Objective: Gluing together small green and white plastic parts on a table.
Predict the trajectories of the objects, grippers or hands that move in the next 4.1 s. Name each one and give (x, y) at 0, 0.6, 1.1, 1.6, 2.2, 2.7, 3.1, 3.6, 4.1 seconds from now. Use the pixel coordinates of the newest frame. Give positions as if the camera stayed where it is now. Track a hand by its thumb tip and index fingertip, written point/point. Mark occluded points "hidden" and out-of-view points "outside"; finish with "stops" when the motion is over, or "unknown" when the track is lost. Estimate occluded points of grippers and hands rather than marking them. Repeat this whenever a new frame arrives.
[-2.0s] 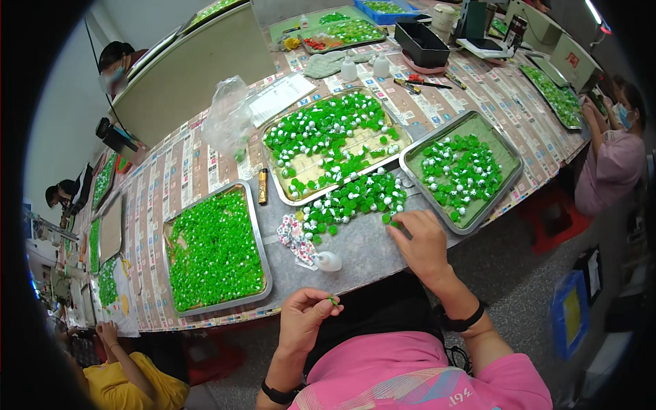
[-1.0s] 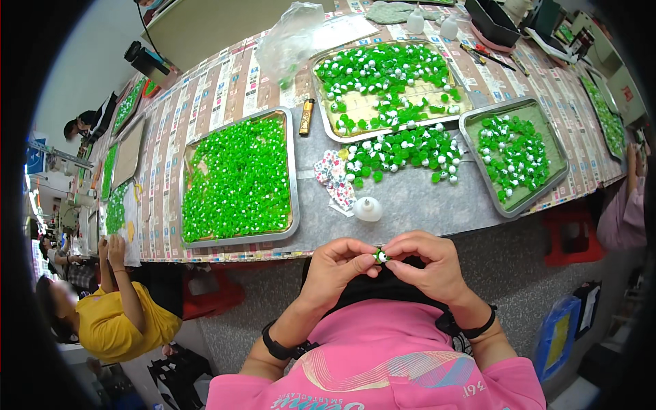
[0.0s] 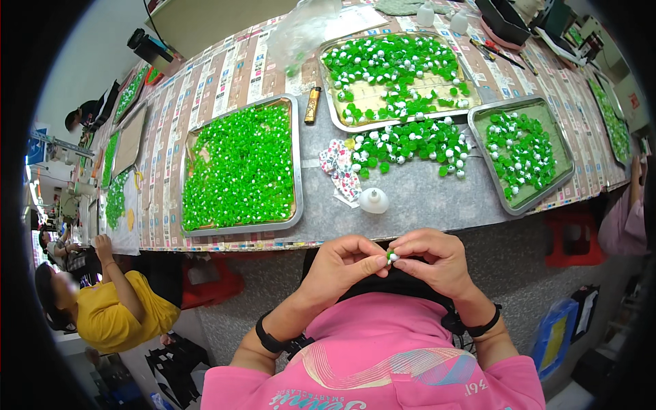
small green plastic part: (390, 256) (384, 271) (383, 277) (383, 276) (379, 269) (375, 264) (378, 265) (383, 262) (383, 257)
white and green plastic figure: (394, 257) (388, 264) (387, 270) (387, 270) (385, 263) (382, 259) (384, 261) (386, 258) (389, 258)
left hand: (381, 260)/(383, 257) (379, 261)/(380, 258) (380, 267)/(378, 266) (380, 267)/(378, 265) (376, 259)/(380, 253) (371, 253)/(378, 255) (374, 254)/(380, 258) (375, 256)/(375, 250) (380, 264)/(372, 247)
right hand: (399, 263)/(396, 251) (398, 268)/(391, 257) (398, 272)/(391, 266) (397, 273)/(391, 266) (390, 273)/(388, 253) (388, 269)/(384, 252) (389, 269)/(386, 255) (391, 265)/(389, 252) (392, 264)/(392, 250)

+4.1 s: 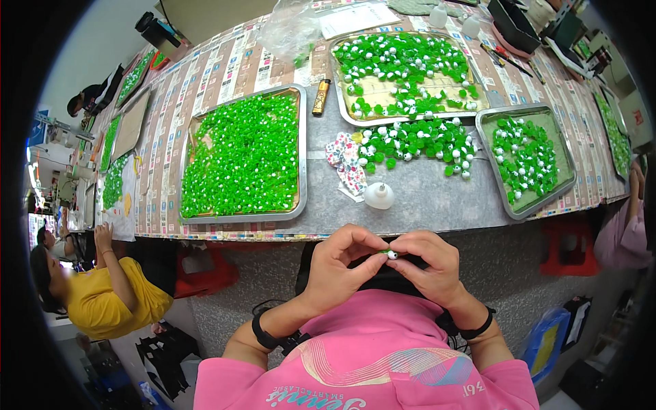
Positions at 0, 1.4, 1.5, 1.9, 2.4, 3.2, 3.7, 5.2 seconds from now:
small translucent glue bottle: (379, 196) (379, 196) (379, 196) (379, 196) (379, 196) (391, 216) (444, 231) (446, 247)
small green plastic part: hidden hidden hidden hidden hidden hidden (362, 228) (381, 227)
left hand: (382, 261)/(376, 243) (250, 191)/(244, 180) (241, 181)/(236, 170) (253, 169)/(250, 157) (249, 169)/(246, 162) (331, 219)/(335, 213) (355, 228)/(356, 216) (373, 227)/(376, 219)
right hand: (394, 261)/(395, 247) (538, 181)/(543, 170) (538, 180)/(543, 167) (488, 197)/(490, 185) (435, 219)/(435, 205) (379, 229)/(382, 194) (422, 249)/(441, 216) (430, 257)/(449, 236)

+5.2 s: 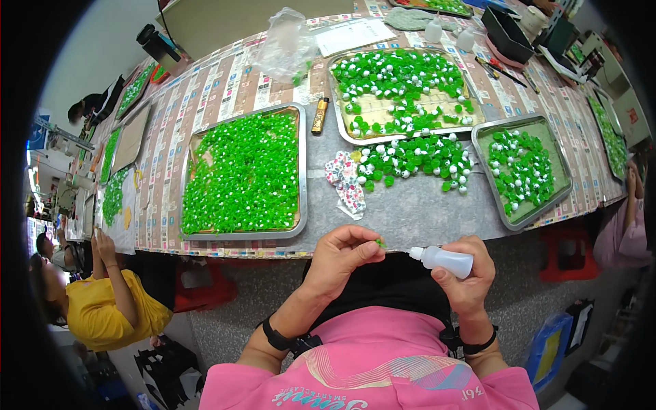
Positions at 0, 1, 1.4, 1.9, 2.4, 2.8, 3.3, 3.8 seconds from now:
small translucent glue bottle: (445, 261) (440, 255) (440, 259) (443, 259) (402, 222) (398, 216) stops
small green plastic part: (380, 243) (381, 241) (380, 241) (380, 243) (374, 257) (372, 270) (381, 268) (390, 265)
left hand: (373, 244)/(376, 236) (372, 241)/(375, 235) (371, 242)/(376, 236) (371, 243)/(375, 237) (366, 254)/(369, 256) (363, 267)/(366, 268) (372, 266)/(375, 260) (379, 264)/(384, 257)
right hand: (429, 271)/(447, 250) (424, 265)/(443, 245) (424, 269)/(443, 250) (426, 267)/(446, 250) (395, 233)/(403, 210) (440, 215)/(441, 199) (434, 216)/(437, 203) (407, 269)/(402, 255)

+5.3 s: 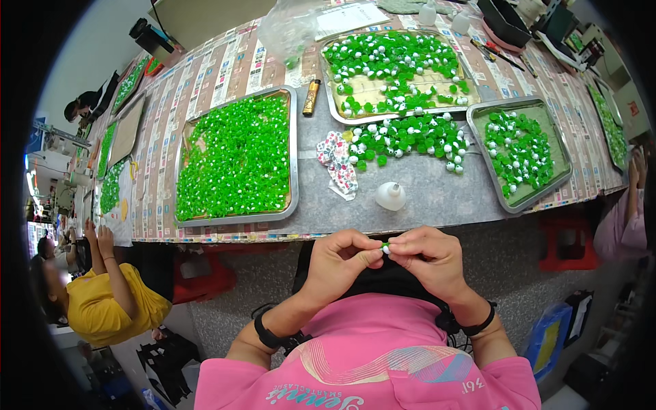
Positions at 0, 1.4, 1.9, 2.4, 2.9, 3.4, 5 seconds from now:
small green plastic part: (383, 247) (376, 257) (375, 259) (376, 263) (377, 259) (383, 257) hidden
left hand: (378, 252)/(379, 248) (371, 247)/(384, 236) (371, 249)/(383, 238) (371, 251)/(381, 240) (371, 245)/(385, 243) (374, 251)/(381, 238) (345, 256)/(342, 242)
right hand: (396, 256)/(393, 249) (390, 260)/(386, 244) (389, 260)/(385, 244) (389, 263)/(386, 249) (386, 262)/(387, 247) (388, 261)/(390, 246) (527, 300)/(532, 291)

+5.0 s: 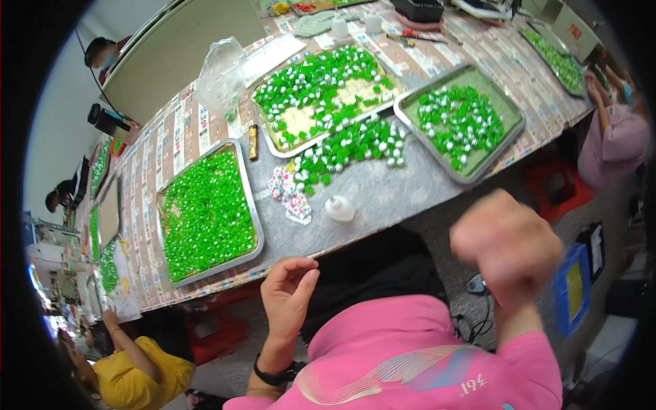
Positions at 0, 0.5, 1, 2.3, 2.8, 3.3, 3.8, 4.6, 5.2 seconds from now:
left hand: (316, 273)/(310, 262) (307, 303)/(304, 297) (309, 298)/(303, 283) (312, 291)/(312, 285) (213, 246)/(193, 227) (218, 232)/(212, 229) (205, 227)/(202, 219) (239, 227)/(234, 218) (288, 209)/(285, 195)

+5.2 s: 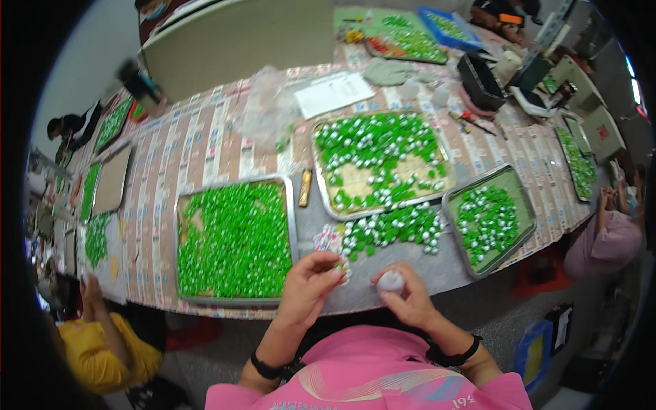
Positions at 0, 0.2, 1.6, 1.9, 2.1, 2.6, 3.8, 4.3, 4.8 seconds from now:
small translucent glue bottle: (391, 284) (394, 279) (425, 281) (426, 280) (424, 279) (428, 281) (424, 287) (422, 287) (380, 276)
small green plastic part: (339, 269) (348, 270) (364, 277) (364, 276) (366, 277) (367, 280) (365, 281) (367, 283) (340, 283)
left hand: (337, 273)/(334, 258) (346, 275)/(345, 262) (354, 275)/(360, 273) (354, 275)/(360, 272) (355, 275)/(360, 273) (358, 282)/(360, 276) (358, 285)/(358, 277) (359, 287)/(359, 279) (333, 286)/(334, 279)
right hand: (383, 296)/(382, 276) (385, 291)/(384, 270) (415, 290)/(426, 272) (418, 289)/(426, 271) (416, 289)/(424, 271) (422, 290)/(429, 272) (416, 296)/(426, 276) (411, 297)/(423, 277) (372, 286)/(377, 267)

